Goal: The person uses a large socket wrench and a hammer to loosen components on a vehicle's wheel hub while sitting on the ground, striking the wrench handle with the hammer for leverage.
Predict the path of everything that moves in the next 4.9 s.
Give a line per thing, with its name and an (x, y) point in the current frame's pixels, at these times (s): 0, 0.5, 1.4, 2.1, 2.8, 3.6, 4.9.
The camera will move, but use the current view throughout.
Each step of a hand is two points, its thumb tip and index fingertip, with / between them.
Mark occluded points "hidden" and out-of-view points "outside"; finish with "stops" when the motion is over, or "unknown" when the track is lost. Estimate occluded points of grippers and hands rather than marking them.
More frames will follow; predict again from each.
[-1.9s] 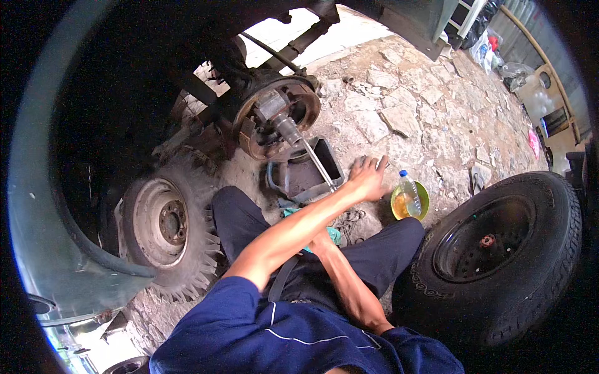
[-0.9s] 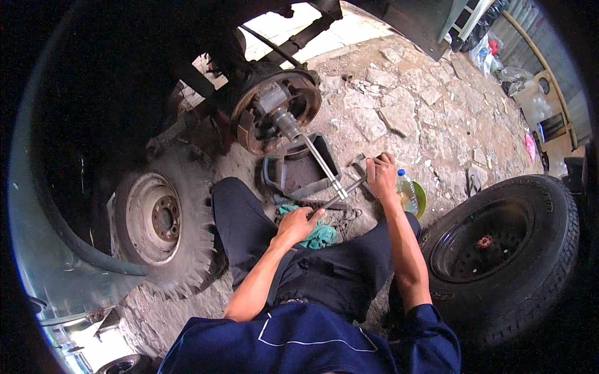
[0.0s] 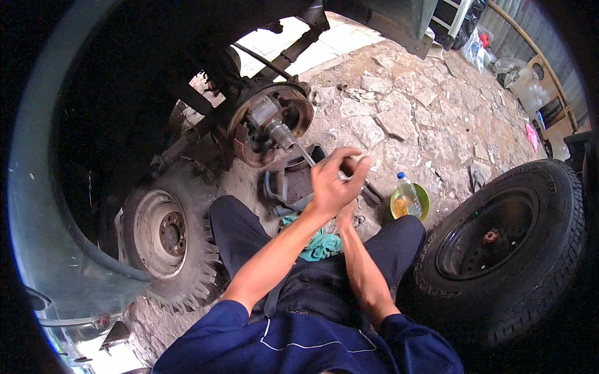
T-handle socket wrench: (308, 159) (321, 168) (329, 178) (327, 181) (309, 196) (317, 175) (318, 170)
left hand: (364, 160)/(358, 153) (418, 151)/(408, 148) (327, 210)/(319, 224) (325, 213)/(308, 229) (264, 217)/(281, 214) (336, 183)/(330, 193) (331, 183)/(333, 182)
right hand: (352, 187)/(338, 188) (320, 210)/(307, 209) (371, 165)/(378, 171) (367, 165)/(368, 173) (342, 189)/(344, 201) (361, 172)/(366, 180) (346, 181)/(353, 183)

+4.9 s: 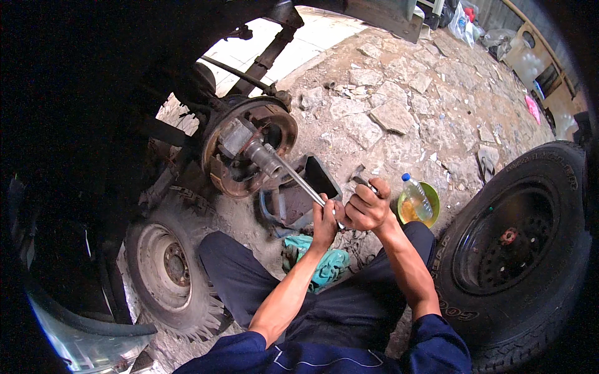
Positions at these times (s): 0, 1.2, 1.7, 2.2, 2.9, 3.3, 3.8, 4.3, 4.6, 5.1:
T-handle socket wrench: (311, 192) (326, 191) (323, 192) (322, 197) (314, 200) (318, 196) stops
claw hammer: (358, 175) hidden hidden hidden (364, 188) (378, 181) (367, 249) (362, 245) stops
left hand: (328, 200)/(331, 198) (357, 217)/(346, 229) (348, 219)/(339, 224) (330, 203)/(342, 219) (327, 207)/(337, 231) (331, 201)/(344, 220) (337, 199)/(352, 206) stops
right hand: (343, 204)/(352, 205) (355, 163)/(373, 151) (361, 142)/(353, 169) (365, 152)/(349, 170) (368, 194)/(373, 189) (374, 183)/(365, 197) (355, 258)/(335, 268) (353, 256)/(335, 265) (348, 254)/(331, 265) (347, 251)/(331, 264)

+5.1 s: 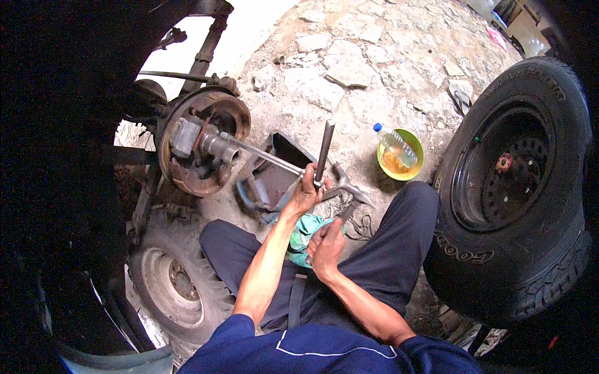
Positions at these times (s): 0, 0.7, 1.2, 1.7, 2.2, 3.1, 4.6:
T-handle socket wrench: (288, 167) (286, 167) (289, 166) (295, 168) (292, 164) (303, 150) (293, 164)
claw hammer: (348, 210) (362, 169) (358, 191) stops
left hand: (305, 166)/(323, 169) (309, 170)/(319, 191) (311, 170)/(319, 191) (315, 175)/(322, 195) (327, 188)/(322, 195) (326, 188)/(319, 192) (323, 208)/(311, 225)
right hand: (332, 218)/(320, 236) (358, 177)/(365, 180) (365, 147)/(361, 151) (335, 89)/(327, 120) (323, 90)/(320, 112) (336, 85)/(336, 86) (326, 128)/(333, 126)

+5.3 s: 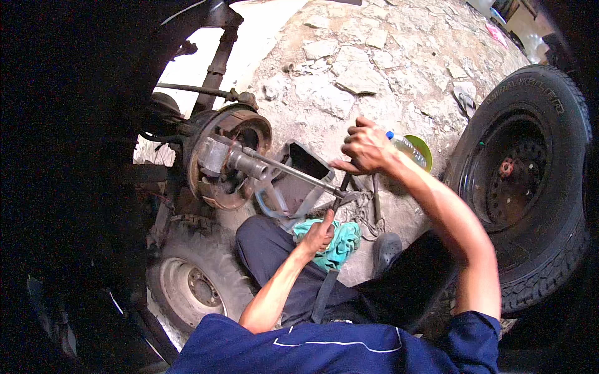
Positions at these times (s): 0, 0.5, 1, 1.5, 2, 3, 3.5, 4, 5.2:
T-handle socket wrench: (316, 182) (316, 181) (317, 182) (321, 181) (330, 181) (319, 179) (320, 180) (307, 178) (302, 178)
left hand: (329, 211)/(322, 236) (329, 210)/(322, 234) (343, 224)/(333, 236) (340, 227)/(333, 238) (346, 232)/(338, 241) (339, 225)/(333, 238) (340, 220)/(333, 237) (342, 220)/(334, 235) unknown
right hand: (336, 165)/(356, 154) (370, 102)/(368, 115) (372, 117)/(370, 131) (370, 116)/(369, 128) (370, 124)/(375, 129) (355, 129)/(362, 130) (352, 143)/(339, 153) (329, 181)/(321, 180) (320, 195)/(317, 181)

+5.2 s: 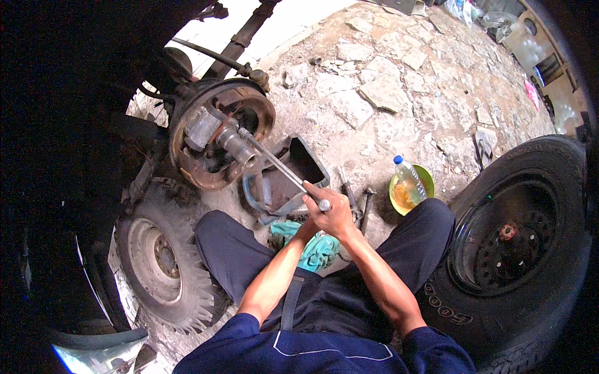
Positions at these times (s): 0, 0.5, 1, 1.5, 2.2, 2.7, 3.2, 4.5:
T-handle socket wrench: (293, 178) (290, 185) (277, 187) (283, 194) hidden hidden (285, 195) (304, 178)
right hand: (307, 201)/(308, 186) (302, 182)/(318, 193) (329, 152)/(326, 173) (341, 144)/(331, 164) (334, 138)/(326, 147) (311, 131)/(310, 140) (323, 156)/(327, 175) (344, 206)/(362, 203)

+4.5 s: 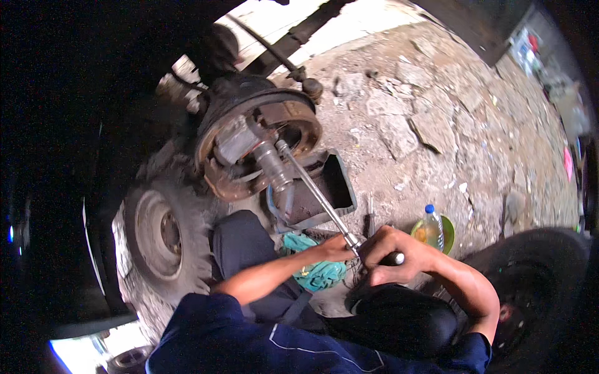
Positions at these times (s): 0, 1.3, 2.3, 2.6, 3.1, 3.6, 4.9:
T-handle socket wrench: (330, 211) (326, 219) (324, 222) (327, 213) (334, 211) (336, 204) (338, 199)
left hand: (357, 254)/(360, 250) (347, 262)/(326, 267) (339, 273)/(327, 278) (349, 262)/(327, 273) (345, 256)/(335, 258) (351, 260)/(345, 259) (352, 250)/(334, 255)
right hand: (368, 279)/(384, 269) (377, 238)/(384, 241) (385, 239)/(384, 241) (398, 229)/(400, 205) (350, 236)/(350, 207) (348, 245)/(349, 217) (351, 231)/(344, 203)

